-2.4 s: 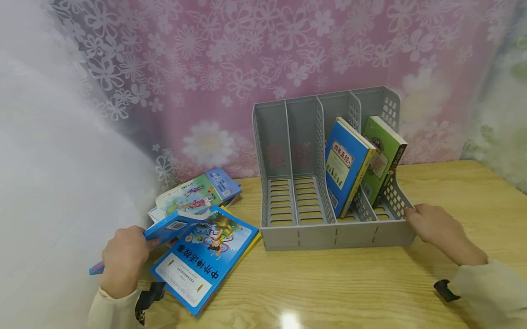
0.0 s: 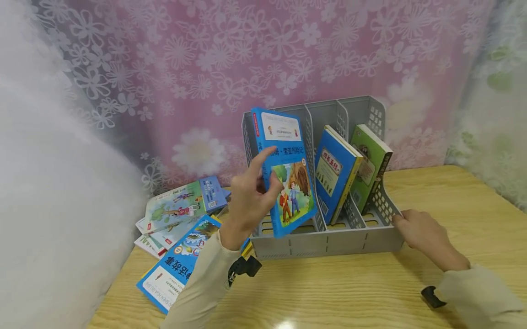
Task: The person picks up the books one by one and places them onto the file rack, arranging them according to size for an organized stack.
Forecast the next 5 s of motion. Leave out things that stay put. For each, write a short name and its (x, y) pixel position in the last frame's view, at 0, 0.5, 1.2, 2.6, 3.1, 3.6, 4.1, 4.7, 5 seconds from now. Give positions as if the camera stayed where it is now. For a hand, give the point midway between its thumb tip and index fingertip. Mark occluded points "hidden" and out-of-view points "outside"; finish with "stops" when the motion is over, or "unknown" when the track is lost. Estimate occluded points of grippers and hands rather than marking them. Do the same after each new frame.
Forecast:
blue Tom Sawyer book with two boys on the cover: (284, 170) (289, 176) (302, 163) (307, 165) (306, 169) stops
blue mythology book (中外神话故事): (186, 265) (186, 265) (186, 265) (186, 265) (186, 265) (186, 265) (192, 266) (197, 266) (197, 264)
left hand: (281, 162) (291, 174) (315, 172) (324, 181) (313, 198) (272, 226) unknown

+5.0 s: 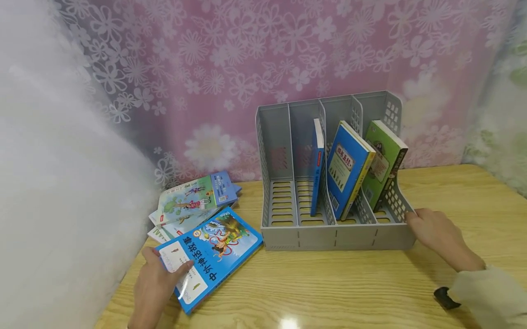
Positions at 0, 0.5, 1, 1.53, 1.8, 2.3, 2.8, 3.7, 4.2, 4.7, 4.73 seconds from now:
blue mythology book (中外神话故事): (209, 256) (210, 254) (211, 251) (197, 240) (198, 247) (220, 248) (228, 236) (293, 164) (309, 160) (316, 166) (316, 166)
left hand: (180, 258) (180, 249) (175, 239) (178, 209) (200, 206) (203, 223) (216, 188) (298, 127) (320, 136) (326, 138) (328, 138)

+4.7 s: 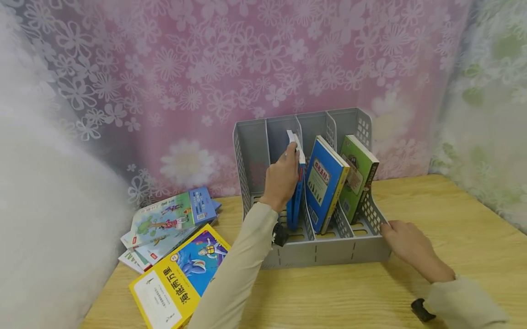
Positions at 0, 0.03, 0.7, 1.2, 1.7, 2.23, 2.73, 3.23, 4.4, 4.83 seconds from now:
yellow book with an undersea cover: (183, 280) (183, 280) (183, 280) (183, 280) (183, 280) (183, 280) (183, 280) (188, 280) (173, 260) (189, 262)
left hand: (303, 151) (304, 151) (299, 199) (299, 208) (279, 214) (262, 222) (197, 241) (169, 296) (144, 238) (167, 224)

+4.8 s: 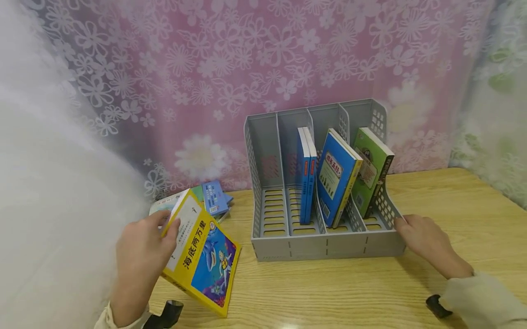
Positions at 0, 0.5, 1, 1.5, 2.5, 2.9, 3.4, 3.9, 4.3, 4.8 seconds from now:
yellow book with an undersea cover: (200, 252) (216, 247) (209, 246) (215, 244) (226, 209) (232, 197) (263, 186) (272, 183) (277, 179) (282, 170)
left hand: (181, 216) (209, 222) (216, 254) (223, 257) (238, 230) (244, 215) (272, 202) (281, 196) (286, 190) (289, 177)

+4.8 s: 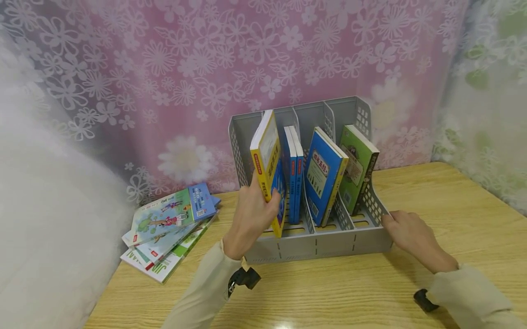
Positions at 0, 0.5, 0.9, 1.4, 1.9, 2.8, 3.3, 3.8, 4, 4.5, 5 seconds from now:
yellow book with an undersea cover: (268, 172) (272, 164) (282, 165) (284, 168) (287, 165) (284, 165) (283, 166) (281, 170) (282, 171) (287, 175) (286, 173)
left hand: (276, 178) (281, 169) (290, 172) (294, 177) (299, 177) (293, 172) (291, 169) (290, 171) (290, 173) (293, 187) (292, 188)

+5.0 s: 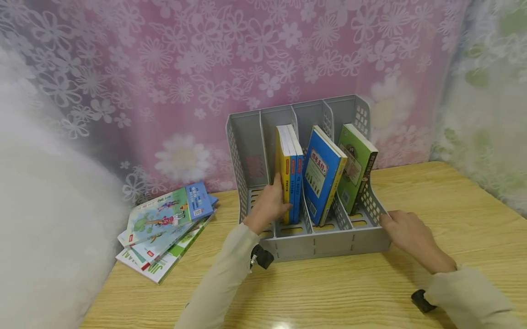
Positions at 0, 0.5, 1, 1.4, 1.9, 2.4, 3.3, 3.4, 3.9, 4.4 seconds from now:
pale green book with a tree and horse rider cover: (169, 213) (169, 213) (169, 213) (168, 213) (168, 212) (163, 213) (155, 193) (156, 188) (158, 168) (172, 155)
left hand: (290, 188) (259, 194) (219, 213) (209, 209) (210, 206) (200, 207) (197, 203) (198, 201) (204, 192) (216, 186)

